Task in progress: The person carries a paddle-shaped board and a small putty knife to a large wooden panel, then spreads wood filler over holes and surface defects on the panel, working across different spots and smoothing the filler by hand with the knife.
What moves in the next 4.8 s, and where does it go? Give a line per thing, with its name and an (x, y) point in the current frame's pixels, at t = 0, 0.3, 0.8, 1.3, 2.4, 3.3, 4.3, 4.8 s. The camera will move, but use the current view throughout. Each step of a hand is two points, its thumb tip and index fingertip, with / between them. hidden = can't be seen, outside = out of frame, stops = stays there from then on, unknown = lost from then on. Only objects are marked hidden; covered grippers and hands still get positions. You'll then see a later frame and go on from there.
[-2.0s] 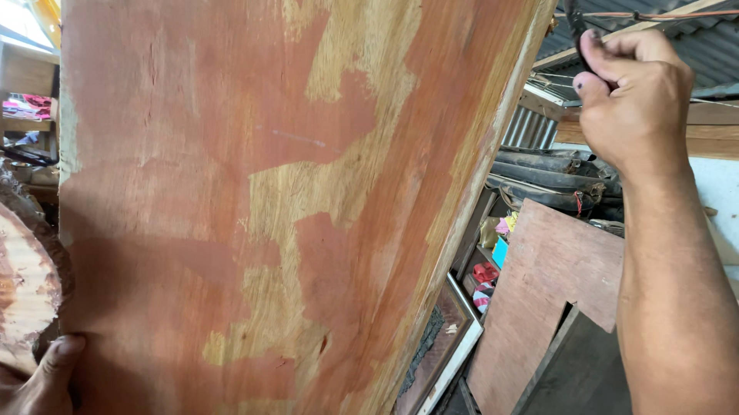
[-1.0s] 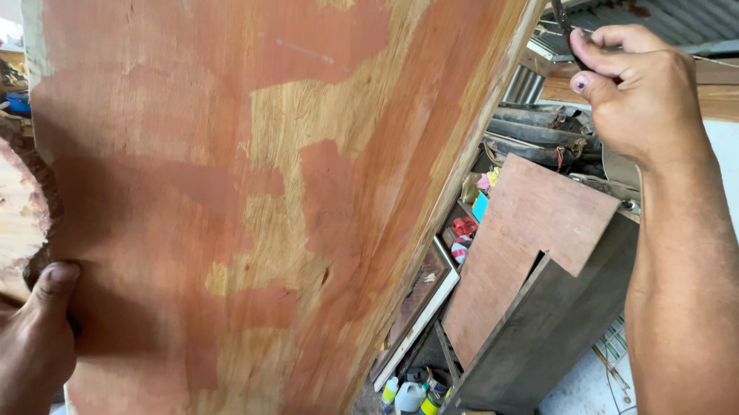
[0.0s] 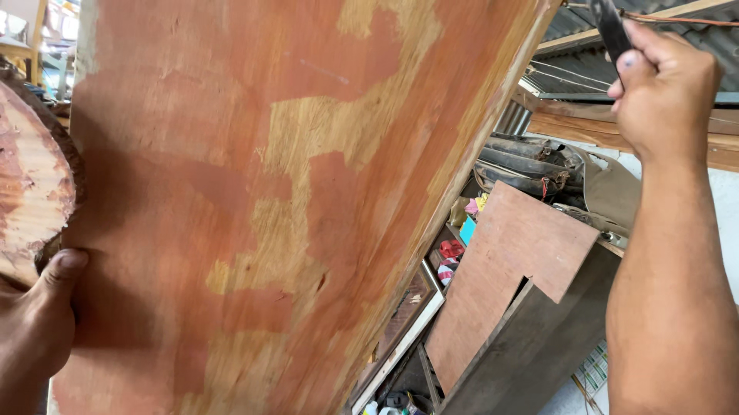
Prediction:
paddle-shaped wooden board: (28, 179) (33, 178) (10, 163) outside outside outside outside outside
small black-handled putty knife: (612, 28) (570, 43) (586, 23) outside outside outside outside outside
left hand: (74, 252)/(75, 240) (78, 256)/(82, 266) (74, 248)/(71, 241) (76, 249)/(49, 238) (83, 248)/(52, 246) (95, 239)/(65, 233) (69, 304)/(65, 322) outside
right hand: (621, 60)/(614, 28) (585, 70)/(579, 36) (603, 62)/(600, 30) (617, 10)/outside outside outside (523, 324)/(525, 326) outside

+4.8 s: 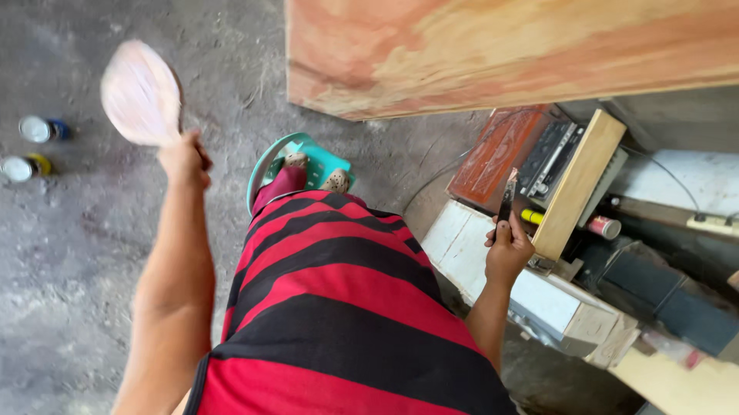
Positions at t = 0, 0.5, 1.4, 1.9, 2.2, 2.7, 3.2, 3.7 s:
paddle-shaped wooden board: (142, 97) (183, 214) (227, 305) (235, 281) (227, 272) (249, 279) (266, 329) (282, 311)
small black-handled putty knife: (507, 202) (413, 156) (379, 128) (360, 128) (323, 142) (275, 142) (405, 181) (464, 184)
left hand: (198, 119)/(192, 130) (221, 220)/(218, 230) (259, 293)/(259, 301) (270, 284)/(269, 294) (264, 284)/(255, 290) (268, 290)/(258, 290) (282, 332)/(276, 337) (303, 317)/(295, 317)
right hand: (504, 224)/(511, 209) (432, 168)/(425, 153) (402, 127)/(386, 119) (377, 126)/(362, 120) (333, 139)/(319, 136) (278, 140)/(266, 136) (404, 183)/(401, 174) (462, 191)/(458, 181)

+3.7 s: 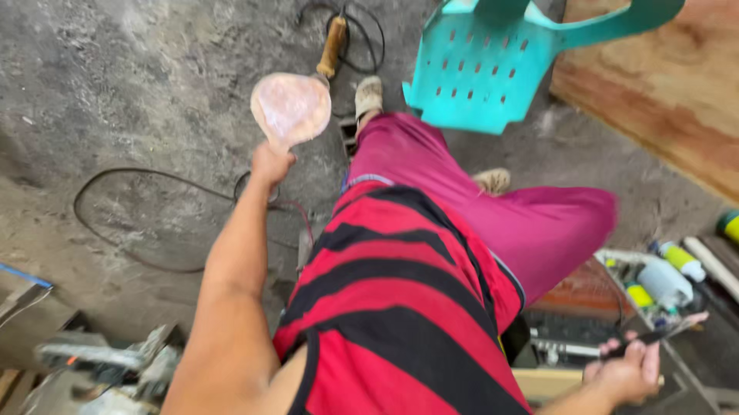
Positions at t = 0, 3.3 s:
paddle-shaped wooden board: (290, 112) outside
left hand: (299, 152)/(290, 136) outside
right hand: (644, 334)/(656, 321) outside

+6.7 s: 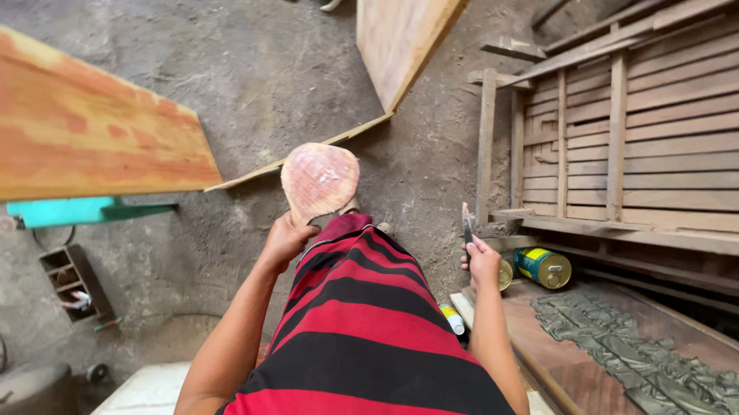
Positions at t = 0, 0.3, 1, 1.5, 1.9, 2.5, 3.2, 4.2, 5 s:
paddle-shaped wooden board: (319, 182) (313, 112) (312, 124) (372, 190) (392, 192) (403, 187) (402, 198) (398, 187) (395, 162)
small black-handled putty knife: (468, 229) (473, 199) (502, 57) (488, 65) (451, 81) (448, 82) (429, 84) (426, 96) (430, 95)
left hand: (322, 226)/(317, 216) (328, 154)/(317, 154) (338, 148)/(328, 149) (402, 207)/(395, 208) (424, 209)/(413, 213) (433, 202)/(411, 202) (433, 215)/(404, 221) (426, 205)/(398, 209) (424, 186)/(399, 187)
right hand: (465, 236)/(464, 225) (471, 205)/(473, 193) (502, 55)/(490, 47) (495, 65)/(475, 61) (455, 85)/(435, 77) (463, 92)/(443, 79) (447, 100)/(430, 85) (451, 116)/(433, 102) (455, 116)/(435, 104)

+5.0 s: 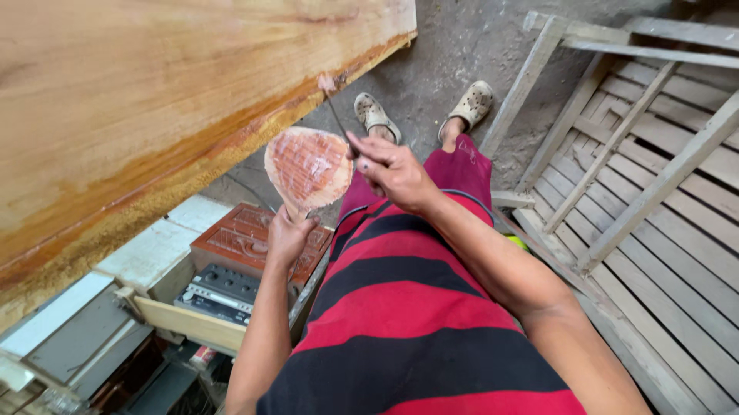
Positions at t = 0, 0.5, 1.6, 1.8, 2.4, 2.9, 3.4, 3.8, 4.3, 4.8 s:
paddle-shaped wooden board: (308, 171) (314, 166) (317, 142) (309, 133) (286, 140) (292, 163) (299, 187) (276, 158) (273, 142) (276, 137)
small black-handled putty knife: (341, 124) (344, 123) (383, 152) (357, 153) (309, 165) (396, 112) (331, 128) (331, 124) (342, 111) (328, 120)
left hand: (323, 211)/(305, 199) (329, 206)/(312, 190) (330, 198)/(308, 188) (321, 193)/(300, 183) (296, 200)/(275, 189) (306, 216)/(290, 203) (315, 233)/(294, 224) (306, 211)/(284, 203) (310, 194)/(286, 187) (314, 197)/(291, 191)
right hand: (361, 162)/(346, 135) (355, 153)/(341, 135) (417, 165)/(401, 151) (400, 177)/(376, 161) (347, 191)/(326, 179) (417, 147)/(410, 121) (359, 174)/(346, 142) (352, 164)/(338, 137) (358, 144)/(345, 114) (350, 165)/(336, 131)

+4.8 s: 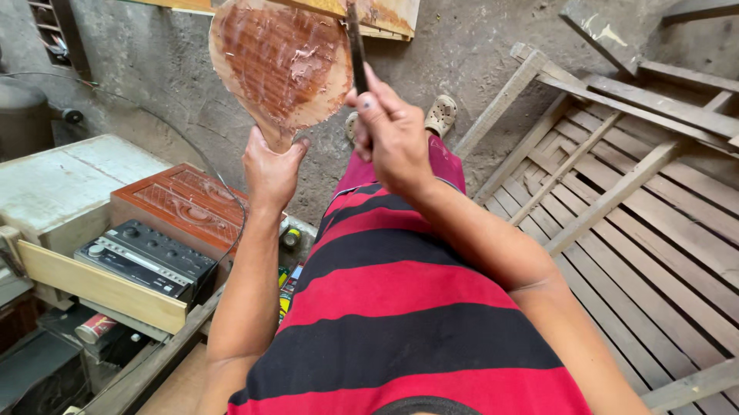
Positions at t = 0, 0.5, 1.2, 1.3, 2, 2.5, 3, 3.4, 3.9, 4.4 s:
paddle-shaped wooden board: (282, 65) (274, 79) (270, 85) (272, 81) (271, 84) (290, 74) (294, 45) (279, 67) (261, 74) (254, 90)
small black-handled putty knife: (356, 48) (340, 52) (349, 58) (373, 40) (364, 68) (367, 66) (382, 44) (387, 59) (354, 55) (362, 52)
left hand: (305, 140)/(281, 129) (302, 142)/(274, 130) (301, 147)/(275, 139) (302, 146)/(273, 133) (302, 146)/(274, 136) (314, 144)/(290, 136) (320, 124)/(292, 124) (312, 142)/(291, 134) (299, 144)/(280, 140) (292, 159)/(272, 145)
right hand: (365, 102)/(359, 65) (355, 117)/(343, 85) (375, 102)/(362, 70) (381, 87)/(369, 56) (375, 104)/(367, 75) (381, 101)/(378, 75) (376, 62)/(365, 50) (379, 76)/(368, 64) (367, 90)/(356, 83) (358, 99)/(348, 91)

